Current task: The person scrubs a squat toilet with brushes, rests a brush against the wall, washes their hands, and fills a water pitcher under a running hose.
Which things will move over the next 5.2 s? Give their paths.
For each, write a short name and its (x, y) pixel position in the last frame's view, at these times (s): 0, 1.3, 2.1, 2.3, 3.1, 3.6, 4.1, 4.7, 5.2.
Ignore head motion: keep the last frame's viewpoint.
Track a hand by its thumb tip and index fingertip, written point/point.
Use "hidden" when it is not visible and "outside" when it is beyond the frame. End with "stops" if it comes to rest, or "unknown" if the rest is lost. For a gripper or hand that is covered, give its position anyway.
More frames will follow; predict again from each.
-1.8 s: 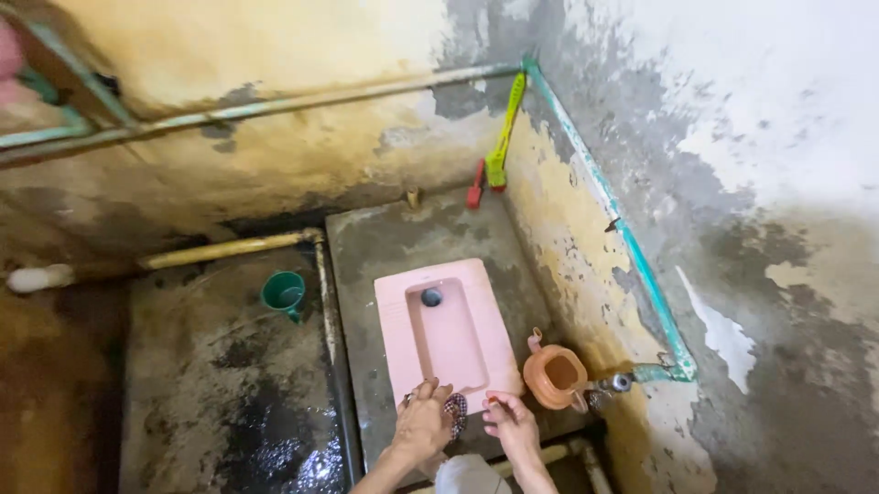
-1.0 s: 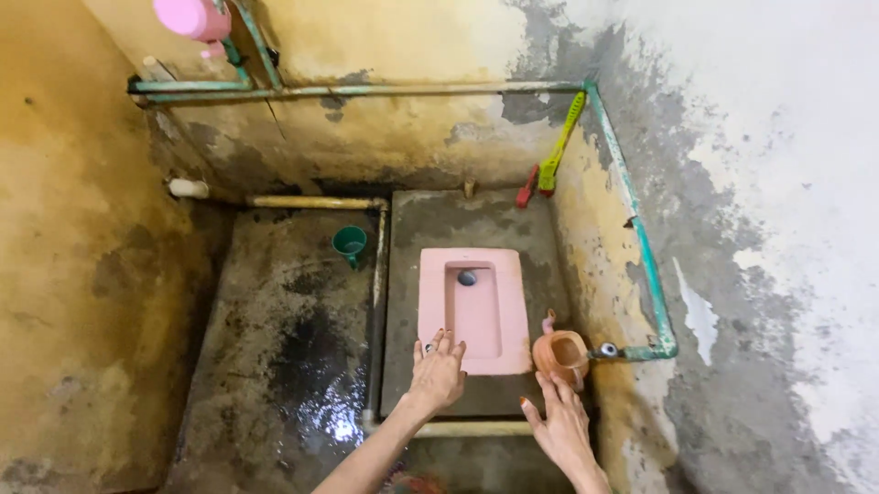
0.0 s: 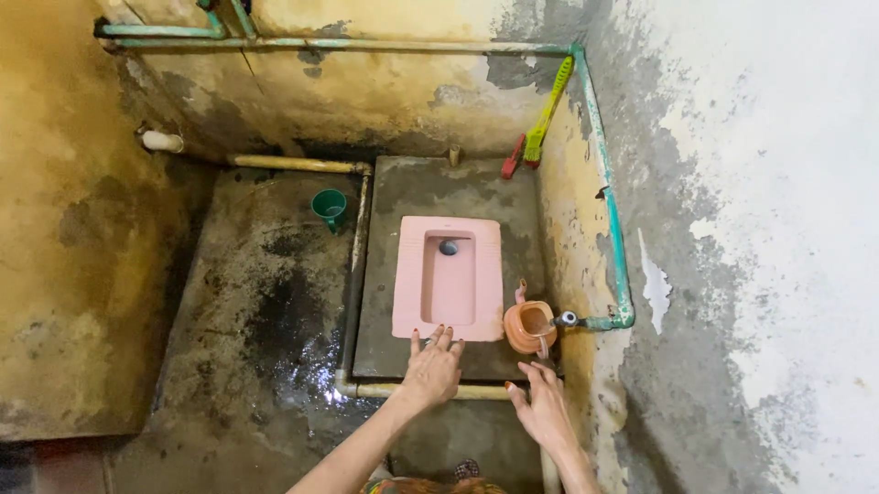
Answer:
left hand: (455, 373)/(457, 339) (416, 360)/(427, 329) (412, 357)/(428, 328) (411, 361)/(427, 330) (413, 364)/(428, 334) (436, 365)/(448, 340) (476, 359)/(485, 339) (488, 357)/(491, 336) (482, 353)/(486, 340)
right hand: (513, 387)/(525, 362) (447, 368)/(461, 346) (439, 364)/(455, 345) (437, 367)/(454, 346) (437, 370)/(451, 347) (476, 360)/(489, 342) (515, 352)/(525, 352) (528, 346)/(533, 356) (528, 353)/(531, 363)

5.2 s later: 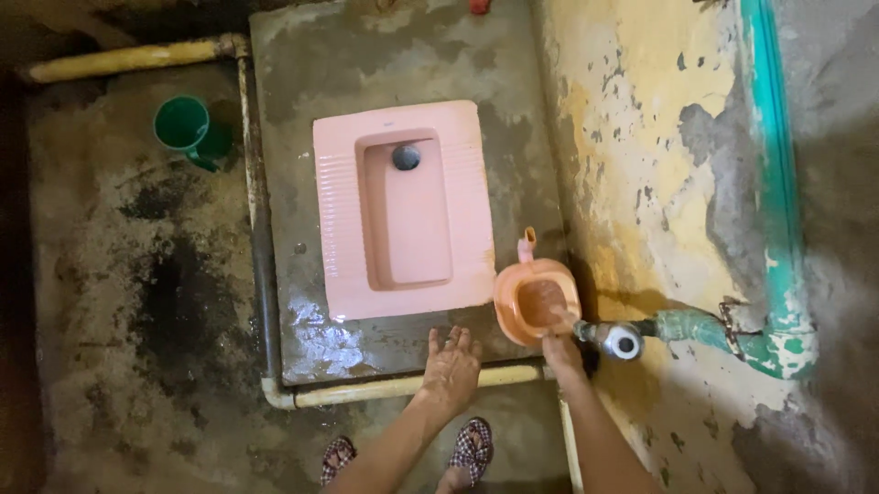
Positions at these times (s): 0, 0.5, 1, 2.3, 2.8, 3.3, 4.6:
orange plastic water pitcher with spout: (537, 301) (535, 309) (538, 308) (541, 318) (394, 374) (266, 345) (216, 201)
left hand: (466, 372)/(472, 341) (458, 381)/(465, 347) (469, 375)/(472, 347) (491, 363)/(497, 330) (315, 367)/(332, 336) (247, 323)/(244, 304) (225, 167)/(227, 162)
right hand: (545, 325)/(552, 333) (547, 338)/(551, 348) (546, 336)/(559, 347) (560, 332)/(556, 339) (406, 391)/(402, 402) (291, 368)/(289, 382) (211, 171)/(215, 180)

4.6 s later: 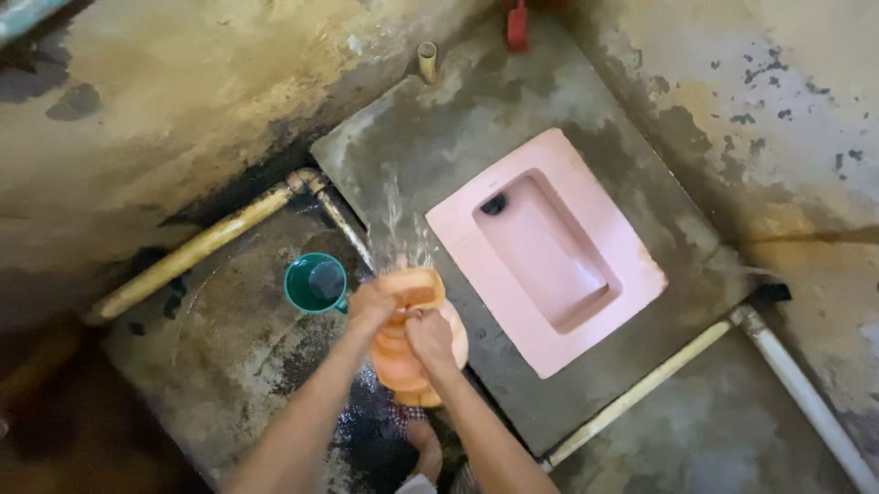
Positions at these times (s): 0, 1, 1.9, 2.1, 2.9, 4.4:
orange plastic water pitcher with spout: (415, 336) (496, 402) (472, 234) (479, 239) (423, 358) (561, 479)
left hand: (391, 298)/(382, 292) (451, 374)/(440, 371) (506, 192)/(498, 199) (521, 214)/(509, 223) (451, 321)/(438, 340) (605, 448)/(588, 478)
right hand: (413, 311)/(409, 318) (494, 404)/(492, 402) (517, 215)/(510, 213) (525, 232)/(517, 233) (427, 333)/(426, 338) (572, 423)/(565, 431)

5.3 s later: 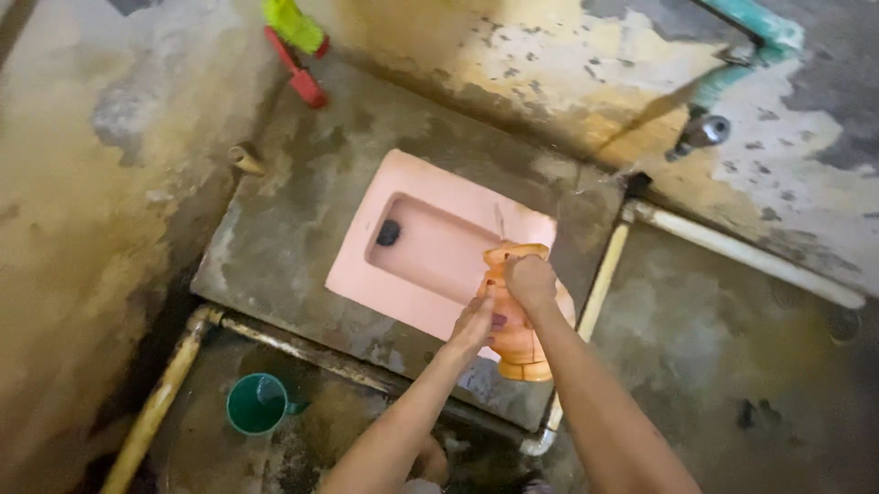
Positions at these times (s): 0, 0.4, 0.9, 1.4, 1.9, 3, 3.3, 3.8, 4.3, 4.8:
orange plastic water pitcher with spout: (525, 312) (548, 282) (688, 214) (632, 188) (628, 160) stops
left hand: (490, 285)/(494, 301) (490, 267)/(499, 282) (575, 221)/(599, 228) (643, 197)/(643, 208) (642, 202)/(632, 203) (642, 290)/(617, 287) (636, 301)/(617, 296) (647, 198)/(636, 199) (602, 153)/(613, 151) (633, 137)/(646, 138)
right hand: (513, 256)/(521, 272) (495, 242)/(513, 241) (598, 198)/(602, 196) (638, 170)/(646, 179) (662, 166)/(674, 155) (678, 218)/(670, 216) (677, 220)/(666, 221) (674, 166)/(661, 167) (618, 133)/(606, 139) (636, 131)/(624, 132)

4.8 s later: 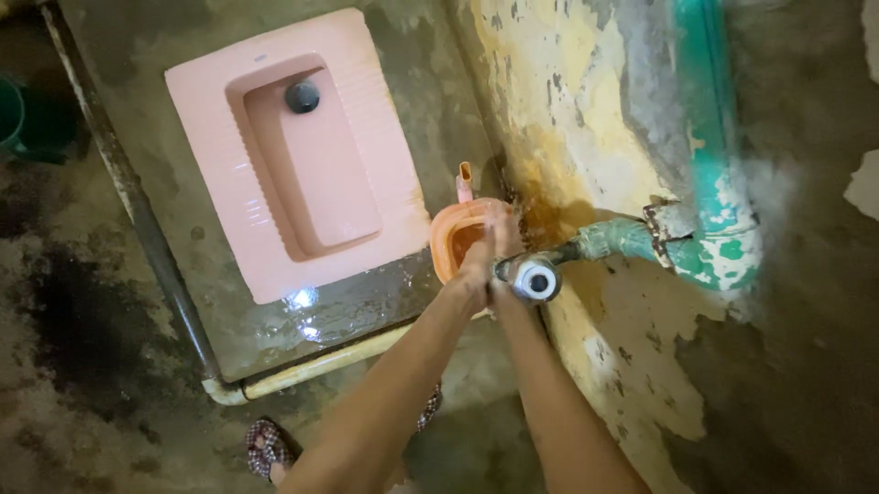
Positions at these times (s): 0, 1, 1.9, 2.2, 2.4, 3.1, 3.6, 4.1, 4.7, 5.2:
left hand: (490, 224)/(509, 238) (350, 359)/(350, 388) unknown
right hand: (500, 223)/(498, 215) (384, 363)/(366, 374) outside unknown

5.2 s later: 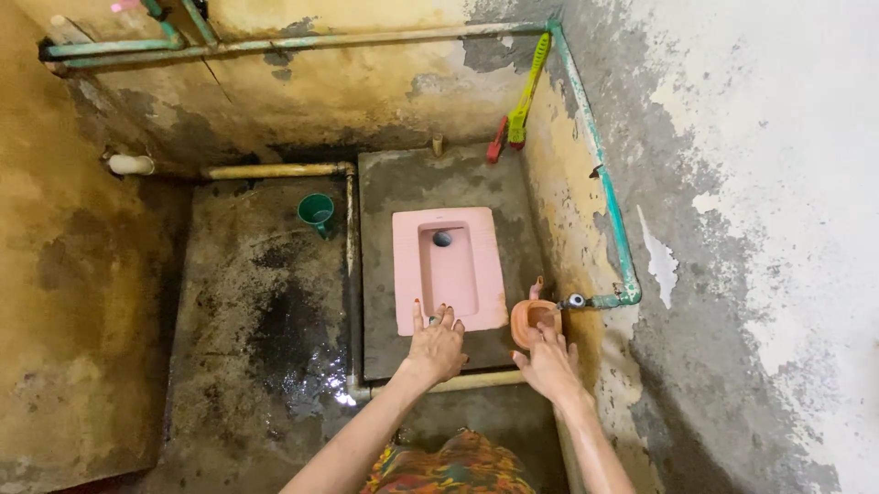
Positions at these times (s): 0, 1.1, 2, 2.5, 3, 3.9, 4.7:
left hand: (463, 360)/(453, 324) (422, 351)/(421, 313) (427, 351)/(428, 312) (429, 353)/(430, 314) (430, 355)/(434, 316) (434, 359)/(440, 321) (436, 362)/(441, 322)
right hand: (515, 356)/(527, 327) (475, 349)/(496, 312) (470, 354)/(492, 323) (473, 359)/(494, 327) (476, 360)/(495, 331) stops

